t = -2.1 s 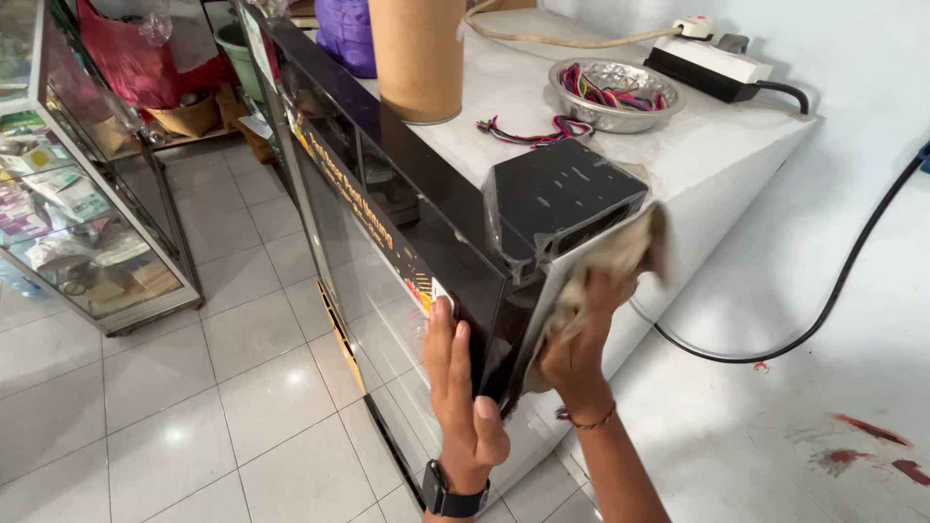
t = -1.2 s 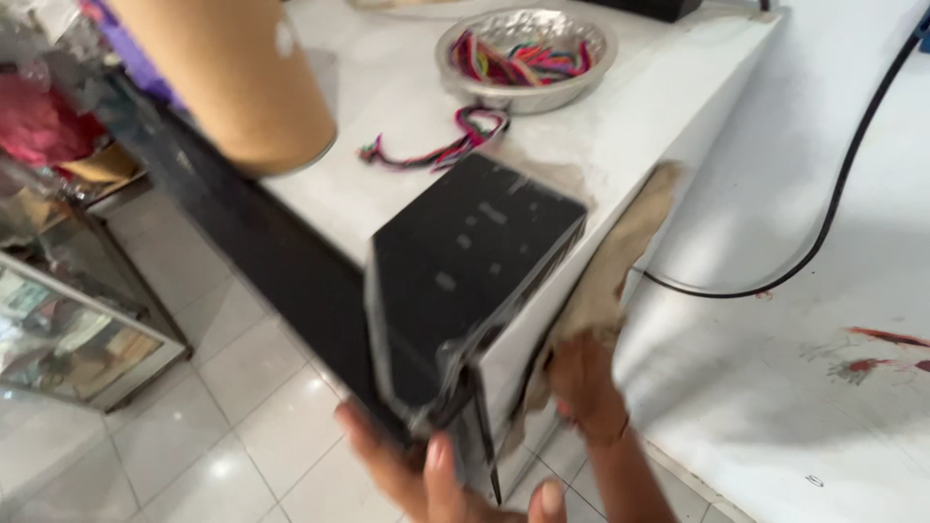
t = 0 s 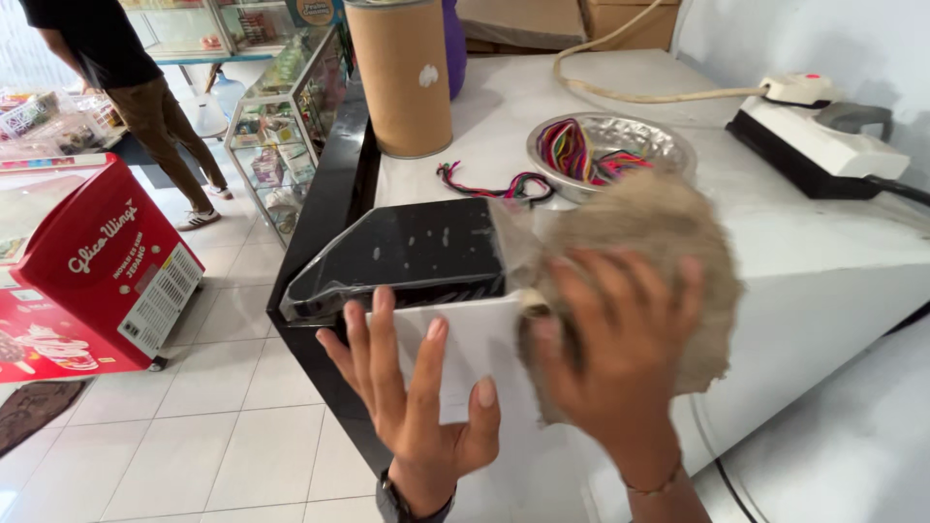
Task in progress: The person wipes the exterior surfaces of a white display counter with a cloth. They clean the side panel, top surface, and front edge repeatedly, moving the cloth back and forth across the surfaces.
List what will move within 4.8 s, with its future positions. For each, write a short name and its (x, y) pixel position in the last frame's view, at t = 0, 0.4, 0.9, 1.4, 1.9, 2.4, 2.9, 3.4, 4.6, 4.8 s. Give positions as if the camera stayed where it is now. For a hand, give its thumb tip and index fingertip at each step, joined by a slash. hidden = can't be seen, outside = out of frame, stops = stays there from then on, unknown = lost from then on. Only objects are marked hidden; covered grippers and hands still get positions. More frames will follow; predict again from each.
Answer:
beige cleaning cloth: (639, 261) (610, 371) (597, 364) (644, 380) (676, 390) (623, 355) (491, 338) (516, 370) (707, 334) (589, 391)
left hand: (475, 373)/(431, 319) (490, 371)/(476, 330) (536, 392)/(526, 347) (590, 391)/(560, 334) (602, 399)/(581, 345) (431, 408)/(432, 384) (324, 439)/(300, 406) (337, 452)/(314, 415) (505, 407)/(470, 363) (499, 435)/(465, 379)
right hand: (556, 313)/(581, 273) (547, 367)/(577, 327) (531, 394)/(548, 370) (602, 388)/(615, 367) (610, 391)/(648, 355) (539, 375)/(563, 354) (410, 390)/(438, 346) (471, 397)/(475, 393) (632, 354)/(680, 325) (513, 409)/(559, 377)

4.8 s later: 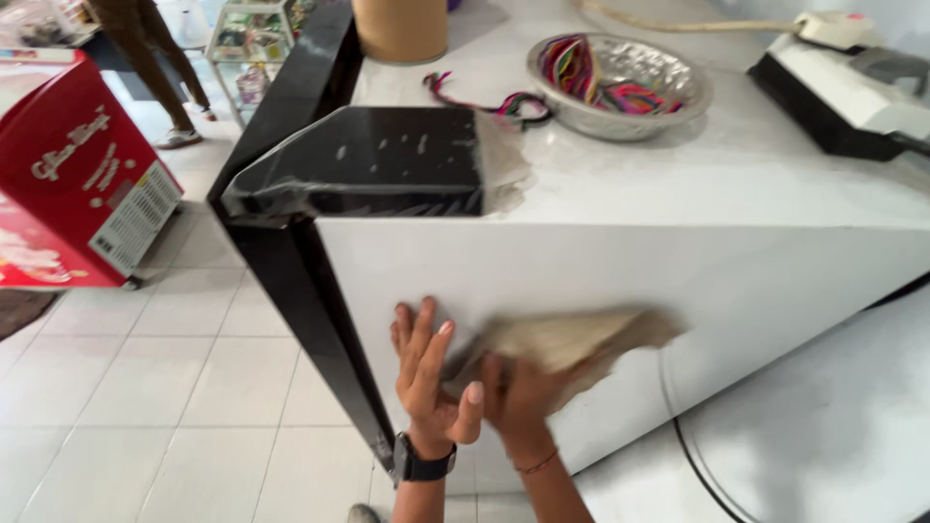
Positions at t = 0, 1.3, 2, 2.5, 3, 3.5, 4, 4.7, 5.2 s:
beige cleaning cloth: (574, 344) (574, 358) (545, 374) (609, 324) (643, 341) (671, 333) (719, 332) (715, 326) (762, 318)
left hand: (474, 374)/(444, 317) (449, 356)/(447, 332) (425, 349)/(431, 339) (410, 362)/(420, 347) (444, 344)/(451, 318) (511, 331)/(474, 283) (542, 324)/(472, 283) stops
right hand: (496, 356)/(545, 329) (488, 351)/(519, 329) (470, 368)/(498, 354) (543, 328)/(601, 318) (624, 321)/(693, 314) (619, 324)/(688, 302) (663, 321)/(743, 297) (671, 318)/(750, 306) (674, 316)/(767, 292)

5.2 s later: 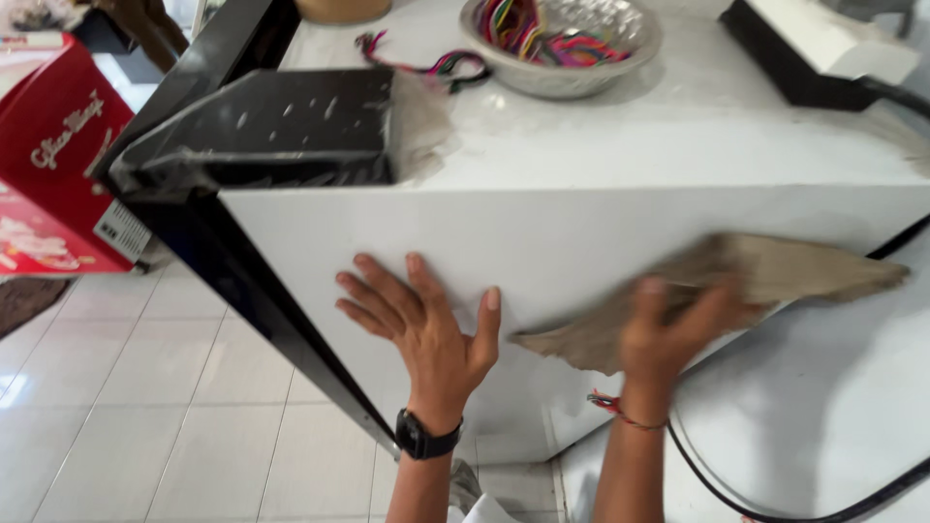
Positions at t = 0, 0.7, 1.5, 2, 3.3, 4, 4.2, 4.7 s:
beige cleaning cloth: (719, 283) (740, 318) (706, 347) (733, 296) (631, 302) (576, 292) (481, 360) (551, 267)
left hand: (492, 291)/(406, 255) (598, 309)/(506, 255) (642, 315)/(555, 258) (646, 330)/(547, 256) (422, 325)/(386, 287) (380, 318)/(356, 292) (381, 318)/(357, 292) (385, 329)/(353, 300)
right hand: (628, 283)/(727, 256) (671, 314)/(727, 298) (648, 333)/(685, 312) (652, 304)/(681, 279) (557, 306)/(586, 281) (501, 311)/(524, 289) (431, 369)/(443, 345) (478, 299)/(510, 262)

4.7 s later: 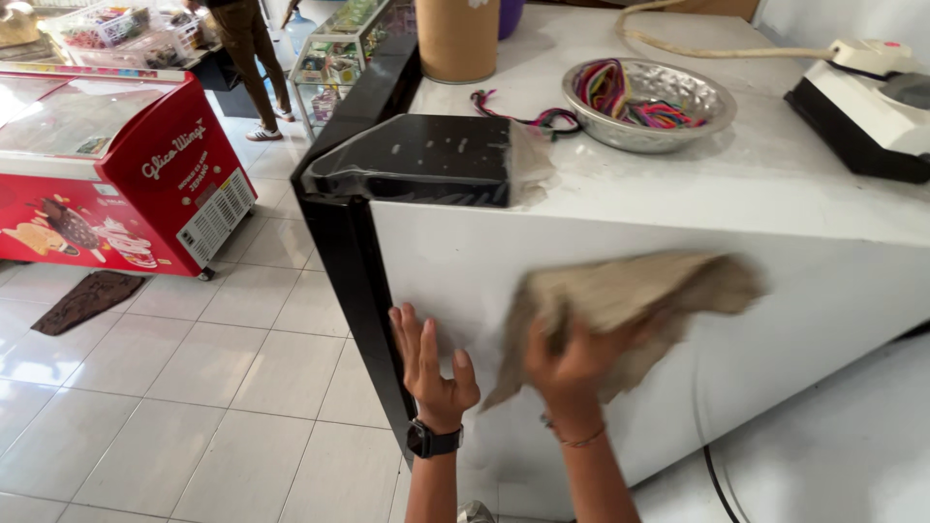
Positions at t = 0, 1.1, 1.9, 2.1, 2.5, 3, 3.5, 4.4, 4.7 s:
beige cleaning cloth: (618, 305) (633, 327) (715, 298) (634, 358) (840, 309) (781, 372) (740, 399) (771, 377) (723, 367)
left hand: (455, 345)/(431, 314) (466, 350)/(459, 321) (546, 374)/(482, 301) (620, 378)/(552, 297) (702, 407)/(668, 323) (715, 412)/(689, 331) (706, 402)/(682, 331) (662, 387)/(660, 338) (542, 348)/(514, 304)
right hand: (545, 327)/(577, 297) (571, 334)/(591, 309) (616, 306)/(661, 280) (565, 360)/(589, 327) (742, 321)/(805, 300) (703, 368)/(790, 361) (691, 379)/(746, 366) (696, 380)/(752, 364) (686, 356)/(753, 358)

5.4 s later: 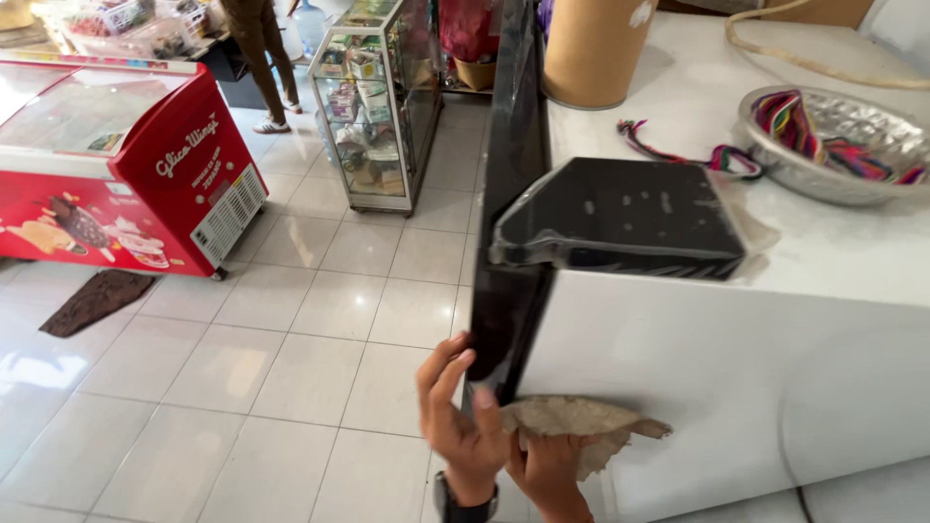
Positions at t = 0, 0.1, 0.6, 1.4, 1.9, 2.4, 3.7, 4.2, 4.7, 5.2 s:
beige cleaning cloth: (581, 423) (574, 419) (535, 419) (544, 418) (521, 425) (554, 376) (574, 388) (566, 374) (625, 380) (688, 401)
left hand: (481, 379)/(470, 353) (475, 371)/(464, 349) (457, 390)/(462, 372) (467, 390)/(465, 371) (466, 385)/(466, 374) (533, 445)/(494, 379) (494, 404)/(487, 391) (458, 336)/(447, 302) (543, 429)/(526, 375) (604, 447)/(589, 375)
right hand: (509, 425)/(521, 429) (509, 435)/(522, 422) (452, 422)/(468, 394) (478, 418)/(499, 385) (492, 426)/(517, 395) (504, 402)/(624, 384) (514, 387)/(527, 370) (489, 381)/(538, 348) (568, 389)/(628, 358) (608, 400)/(669, 369)

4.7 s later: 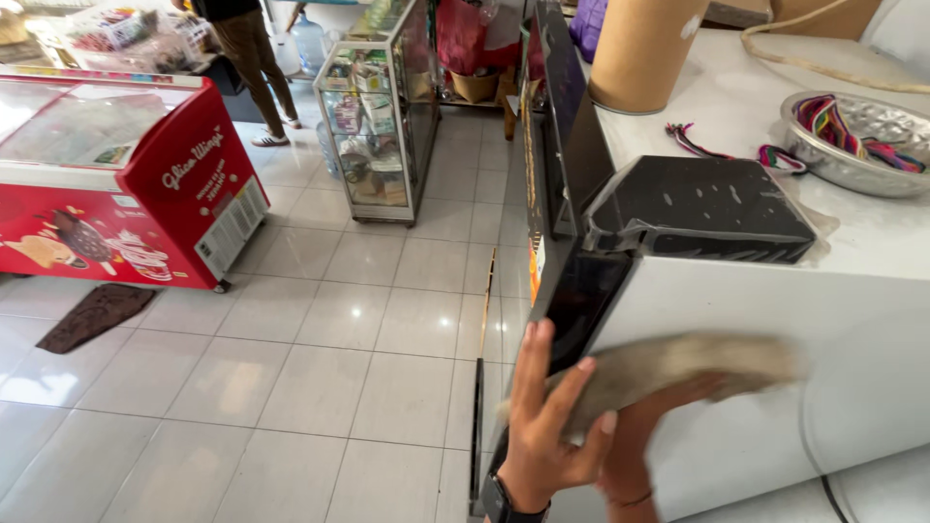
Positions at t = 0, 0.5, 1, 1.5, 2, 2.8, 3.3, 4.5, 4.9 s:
beige cleaning cloth: (668, 370) (732, 386) (726, 407) (681, 434) (673, 416) (696, 425) (682, 433) (800, 417) (783, 418)
left hand: (608, 414)/(589, 363) (658, 433)/(640, 365) (647, 428)/(637, 362) (657, 432)/(647, 363) (661, 431)/(653, 370) (659, 439)/(648, 367) (649, 428)/(640, 365) (773, 452)/(740, 383) (698, 408)/(707, 374)
right hand: (614, 382)/(668, 350) (655, 390)/(709, 358) (647, 403)/(698, 365) (601, 422)/(648, 387) (586, 429)/(630, 380) (631, 427)/(678, 390) (615, 425)/(652, 395) (716, 414)/(729, 401) (720, 413)/(729, 401)

